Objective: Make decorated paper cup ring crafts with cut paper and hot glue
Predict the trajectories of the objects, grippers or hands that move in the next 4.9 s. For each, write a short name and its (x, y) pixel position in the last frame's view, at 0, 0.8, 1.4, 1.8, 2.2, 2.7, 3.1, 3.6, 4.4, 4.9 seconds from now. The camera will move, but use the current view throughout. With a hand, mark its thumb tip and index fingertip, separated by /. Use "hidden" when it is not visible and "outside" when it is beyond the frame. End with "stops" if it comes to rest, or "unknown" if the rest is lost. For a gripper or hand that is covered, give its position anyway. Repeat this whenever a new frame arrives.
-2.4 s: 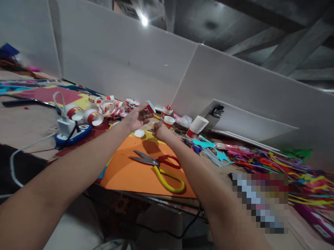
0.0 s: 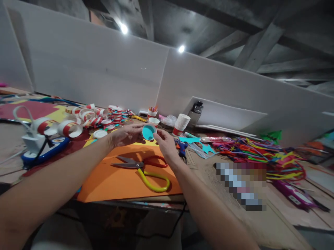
paper cup ring with teal disc: (149, 133) (150, 135) (152, 133) (144, 121) (134, 110) (133, 108) (144, 119) (146, 122) (145, 121) (142, 119)
scissors with yellow and red handles: (140, 167) (140, 167) (140, 167) (140, 167) (141, 165) (157, 127) (158, 132) stops
left hand: (144, 129)/(153, 125) (151, 136)/(152, 132) (153, 142)/(157, 128) (147, 127)/(145, 118) (130, 108)/(133, 110) (128, 108)/(132, 105) (142, 122)/(144, 113) (143, 124)/(146, 115) (139, 120)/(146, 119) (135, 114)/(143, 116)
right hand: (154, 133)/(152, 132) (153, 135)/(153, 134) (151, 133)/(157, 132) (152, 135)/(154, 136) (149, 176)/(145, 166) (155, 142)/(156, 125) (157, 140)/(158, 132) stops

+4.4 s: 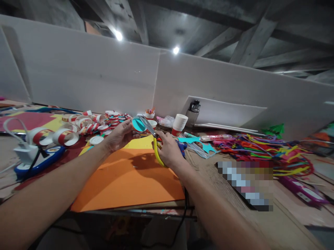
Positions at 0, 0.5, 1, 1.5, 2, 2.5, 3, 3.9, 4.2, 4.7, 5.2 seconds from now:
left hand: (133, 123)/(141, 122) (129, 118)/(138, 120) (129, 120)/(139, 121) (124, 112)/(138, 118) (127, 115)/(140, 120) (125, 113)/(138, 119) (129, 115)/(140, 122) (129, 115)/(137, 124) (126, 114)/(137, 122) (130, 117)/(140, 121) (128, 116)/(137, 121)

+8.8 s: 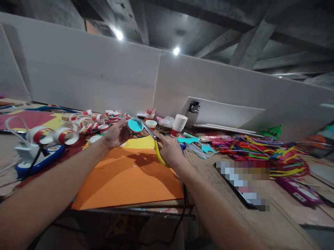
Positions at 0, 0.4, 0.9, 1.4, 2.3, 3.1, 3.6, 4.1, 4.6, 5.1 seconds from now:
paper cup ring with teal disc: (135, 125) (136, 128) (135, 126) (135, 129) (133, 132) (138, 128) (145, 131) (147, 134) (148, 141) (148, 142)
scissors with yellow and red handles: (156, 139) (155, 139) (155, 139) (155, 139) (153, 140) (159, 136) (160, 135) (162, 134) stops
left hand: (127, 116)/(138, 123) (132, 120)/(138, 125) (130, 116)/(137, 124) (132, 118)/(138, 127) (132, 119)/(139, 130) (135, 122)/(142, 121) (143, 136)/(146, 122) (142, 131)/(150, 127) (144, 138)/(154, 132) (145, 138)/(153, 137)

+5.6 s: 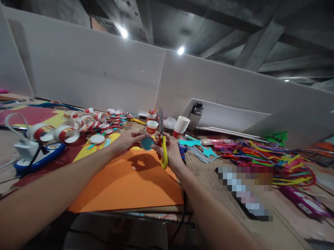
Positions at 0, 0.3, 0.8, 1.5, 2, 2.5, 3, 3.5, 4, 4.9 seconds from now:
paper cup ring with teal disc: (147, 143) (149, 143) (146, 149) (149, 142) (147, 145) (134, 127) (139, 130) (149, 141) (153, 137) (126, 119)
scissors with yellow and red handles: (163, 137) (164, 137) (162, 138) (165, 136) (164, 137) (156, 145) (146, 162) stops
left hand: (147, 137)/(149, 139) (145, 137)/(146, 140) (145, 142)/(148, 146) (144, 138)/(148, 139) (146, 139)/(146, 144) (135, 128)/(139, 129) (138, 131)/(136, 129) (149, 141)/(146, 141) (145, 130)/(151, 141) (126, 121)/(125, 120)
right hand: (151, 147)/(157, 134) (153, 146)/(158, 136) (153, 146)/(156, 137) (154, 144)/(159, 135) (154, 143)/(159, 137) (148, 149)/(154, 151) (153, 167)/(149, 163) (147, 151)/(154, 130) (153, 141)/(152, 135) (157, 168)/(151, 160)

